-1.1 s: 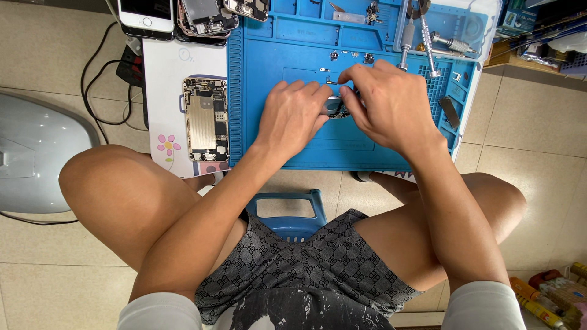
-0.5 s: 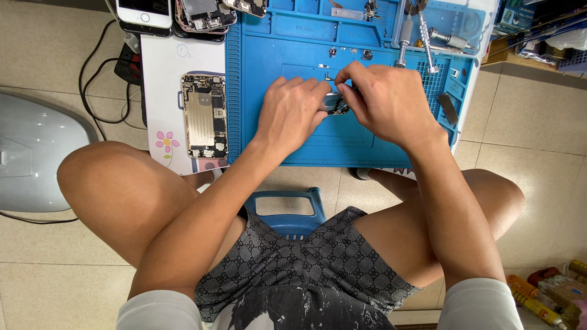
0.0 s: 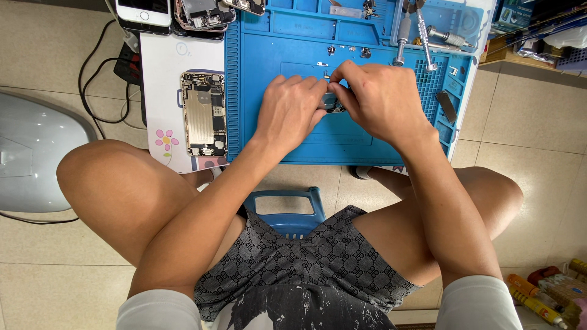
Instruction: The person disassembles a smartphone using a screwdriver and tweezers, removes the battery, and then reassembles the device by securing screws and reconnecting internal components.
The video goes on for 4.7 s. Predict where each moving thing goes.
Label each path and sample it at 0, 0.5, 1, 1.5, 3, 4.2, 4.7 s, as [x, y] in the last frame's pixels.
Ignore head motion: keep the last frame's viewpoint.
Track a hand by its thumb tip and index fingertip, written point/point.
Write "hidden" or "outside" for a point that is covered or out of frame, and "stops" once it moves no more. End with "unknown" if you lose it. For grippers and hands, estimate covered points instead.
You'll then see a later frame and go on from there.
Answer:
left hand: [323, 112]/[319, 99] [323, 109]/[317, 100] [319, 109]/[323, 92] [316, 106]/[324, 88] [315, 110]/[324, 93] [315, 108]/[324, 92] [313, 105]/[323, 93]

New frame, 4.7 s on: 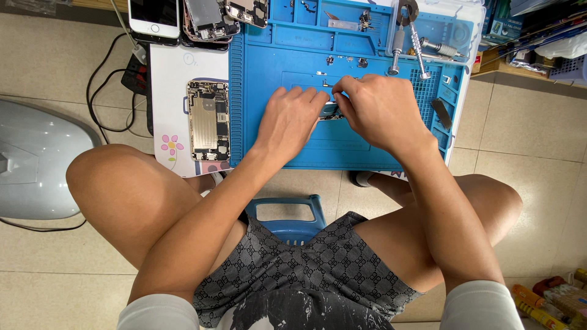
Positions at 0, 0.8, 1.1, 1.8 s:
teal precision screwdriver: hidden [431, 114] [452, 117] [460, 114]
left hand: [313, 111]/[323, 101] [323, 108]/[327, 92] [326, 115]/[327, 82] [321, 115]/[328, 90]
right hand: [341, 94]/[344, 93] [433, 110]/[431, 108] [490, 105]/[458, 112] [468, 103]/[450, 105]

